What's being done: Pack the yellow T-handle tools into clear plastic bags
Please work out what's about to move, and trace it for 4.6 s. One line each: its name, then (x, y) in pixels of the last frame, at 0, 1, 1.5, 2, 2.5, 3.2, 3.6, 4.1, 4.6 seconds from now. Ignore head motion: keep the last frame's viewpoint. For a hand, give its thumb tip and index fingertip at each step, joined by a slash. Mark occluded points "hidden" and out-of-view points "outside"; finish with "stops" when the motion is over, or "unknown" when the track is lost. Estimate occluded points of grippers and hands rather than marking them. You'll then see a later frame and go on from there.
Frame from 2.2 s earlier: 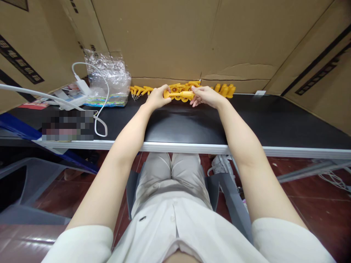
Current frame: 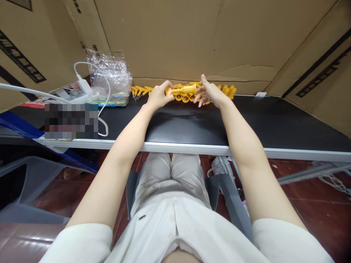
yellow T-handle corkscrew with sleeve: (182, 91) (181, 89) (181, 89) (182, 89) (182, 90) (182, 89) (182, 88) (188, 81) (190, 77)
left hand: (169, 97)/(173, 90) (174, 94)/(170, 90) (173, 94)/(171, 90) (175, 94)/(174, 88) (176, 94)/(172, 90) (176, 94)/(173, 90) (176, 95)/(174, 89) (171, 87)/(167, 78) (160, 101)/(151, 95)
right hand: (195, 74)/(190, 92) (188, 89)/(190, 85) (188, 81)/(191, 90) (191, 77)/(189, 87) (189, 87)/(191, 83) (187, 89)/(189, 88) (187, 87)/(190, 86) (193, 78)/(197, 75) (197, 75)/(200, 72)

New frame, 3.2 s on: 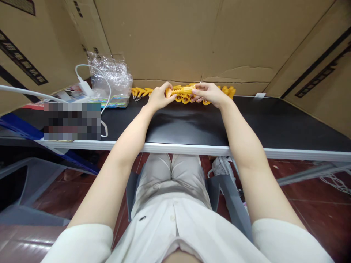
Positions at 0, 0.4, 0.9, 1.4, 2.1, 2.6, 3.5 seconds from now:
yellow T-handle corkscrew with sleeve: (182, 91) (182, 90) (188, 82) (190, 78) (190, 79) (189, 84) (189, 84)
left hand: (176, 96)/(173, 91) (176, 96)/(174, 90) (171, 88)/(167, 79) (160, 102)/(151, 96) (160, 103)/(152, 99) (160, 103)/(153, 99) (146, 101)/(137, 94)
right hand: (187, 91)/(189, 89) (187, 89)/(190, 87) (193, 79)/(197, 77) (196, 76)/(199, 73) (193, 87)/(186, 81) (196, 93)/(191, 85) (206, 97)/(203, 87)

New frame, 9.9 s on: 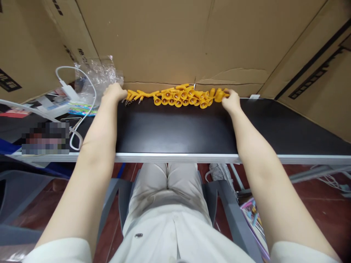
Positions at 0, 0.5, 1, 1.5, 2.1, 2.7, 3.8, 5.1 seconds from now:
yellow T-handle corkscrew: hidden hidden (135, 97) (134, 84) (145, 105) (151, 96) (159, 100) (158, 98)
yellow plastic corkscrew sleeve: hidden hidden hidden (219, 105) (219, 105) (213, 87) (177, 99) (177, 98)
left hand: (125, 93)/(119, 90) (135, 106)/(138, 97) (139, 104)/(139, 103) (142, 84)/(139, 83) (150, 107)/(147, 107) (151, 102)/(150, 102) (160, 105)/(160, 101) (159, 102)/(161, 96)
right hand: (224, 98)/(222, 91) (218, 100)/(220, 93) (215, 96)/(218, 94) (214, 99)/(219, 96) (216, 103)/(218, 99) (205, 92)/(207, 85) (178, 104)/(173, 97) (179, 83)/(177, 102)

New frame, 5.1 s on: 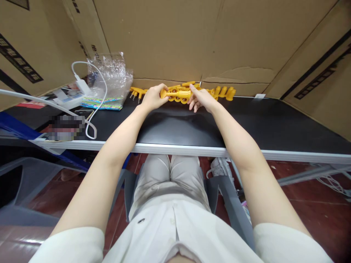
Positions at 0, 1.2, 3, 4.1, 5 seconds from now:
yellow T-handle corkscrew: (165, 94) (166, 94) hidden (184, 83) (184, 83)
yellow plastic corkscrew sleeve: (184, 94) (185, 94) hidden (191, 85) (193, 86)
left hand: (166, 98)/(168, 92) (170, 99)/(169, 92) (167, 110)/(166, 104) stops

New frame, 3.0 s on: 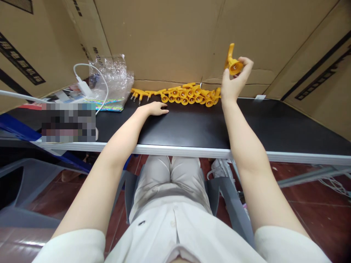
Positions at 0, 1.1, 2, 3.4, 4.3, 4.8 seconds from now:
yellow T-handle corkscrew: (150, 94) (150, 94) (150, 94) (150, 94) (150, 94) (156, 99)
yellow T-handle corkscrew: (141, 94) (141, 94) (141, 94) (141, 94) (141, 94) (139, 101)
left hand: (168, 111)/(167, 105) (168, 111)/(168, 106) (168, 111)/(168, 106) (168, 111)/(167, 105) (154, 103)/(152, 100) (163, 105)/(160, 109)

